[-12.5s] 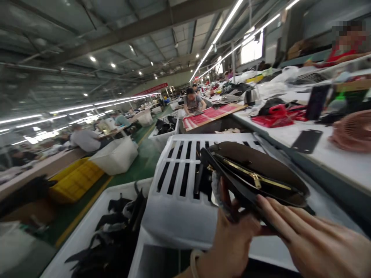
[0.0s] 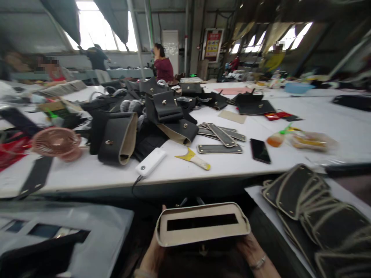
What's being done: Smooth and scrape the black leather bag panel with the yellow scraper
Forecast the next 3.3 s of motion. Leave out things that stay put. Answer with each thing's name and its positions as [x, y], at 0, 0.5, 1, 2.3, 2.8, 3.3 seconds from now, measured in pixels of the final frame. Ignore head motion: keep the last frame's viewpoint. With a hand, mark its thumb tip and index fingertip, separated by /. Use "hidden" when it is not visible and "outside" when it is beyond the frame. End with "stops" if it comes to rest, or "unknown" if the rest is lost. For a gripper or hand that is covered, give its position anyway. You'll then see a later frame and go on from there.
black leather bag shell with beige lining: [202, 236] [197, 228] [198, 233] [198, 236] [197, 226] [195, 229]
right hand: [234, 202]/[222, 201] [228, 198]/[222, 205] [235, 205]/[223, 210] [246, 211]/[232, 205] [245, 209]/[230, 204] [245, 210]/[230, 208]

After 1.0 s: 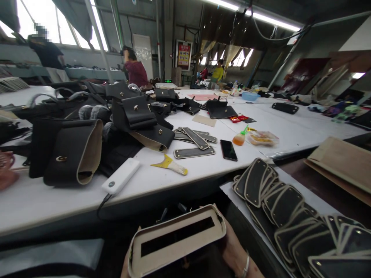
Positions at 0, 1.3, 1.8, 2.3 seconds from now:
black leather bag shell with beige lining: [178, 247] [178, 251] [176, 240] [174, 244]
right hand: [211, 207]/[201, 214] [220, 211]/[208, 207] [220, 209]/[207, 206] [219, 210]/[207, 211]

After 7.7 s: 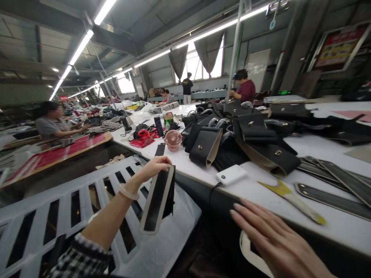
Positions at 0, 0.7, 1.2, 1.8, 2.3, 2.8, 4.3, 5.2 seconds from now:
black leather bag shell with beige lining: [255, 259] [255, 259] [255, 259] outside outside outside outside outside
black zippered bag insert with beige-rimmed base: [159, 197] [227, 214] [337, 225] [316, 252] [317, 260] [309, 261] [303, 275] [306, 276]
left hand: [170, 169]/[171, 167] [267, 191]/[282, 177] [169, 200]/[166, 206] [263, 261]/[254, 235] [257, 248]/[265, 249] [253, 245]/[265, 253] [244, 231]/[263, 249] [243, 233]/[260, 245]
right hand: [247, 239]/[225, 221] [229, 203]/[219, 198] outside outside outside/[345, 247] outside/[332, 243] outside/[286, 255] [274, 267]/[253, 236]

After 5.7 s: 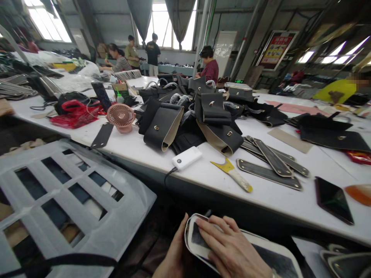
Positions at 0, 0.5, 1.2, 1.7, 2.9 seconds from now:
black leather bag shell with beige lining: [232, 259] [232, 260] [234, 264] [235, 266] [243, 266]
black zippered bag insert with beige-rimmed base: [241, 249] [241, 251] [244, 255] [245, 257] [251, 258]
left hand: [190, 214]/[204, 220] [185, 217]/[204, 222] [185, 220]/[200, 221] [186, 220]/[197, 217] [189, 223]/[185, 207]
right hand: [213, 250]/[197, 232] [210, 250]/[193, 236] [202, 246]/[194, 243] [202, 246]/[196, 244] [206, 250]/[197, 245]

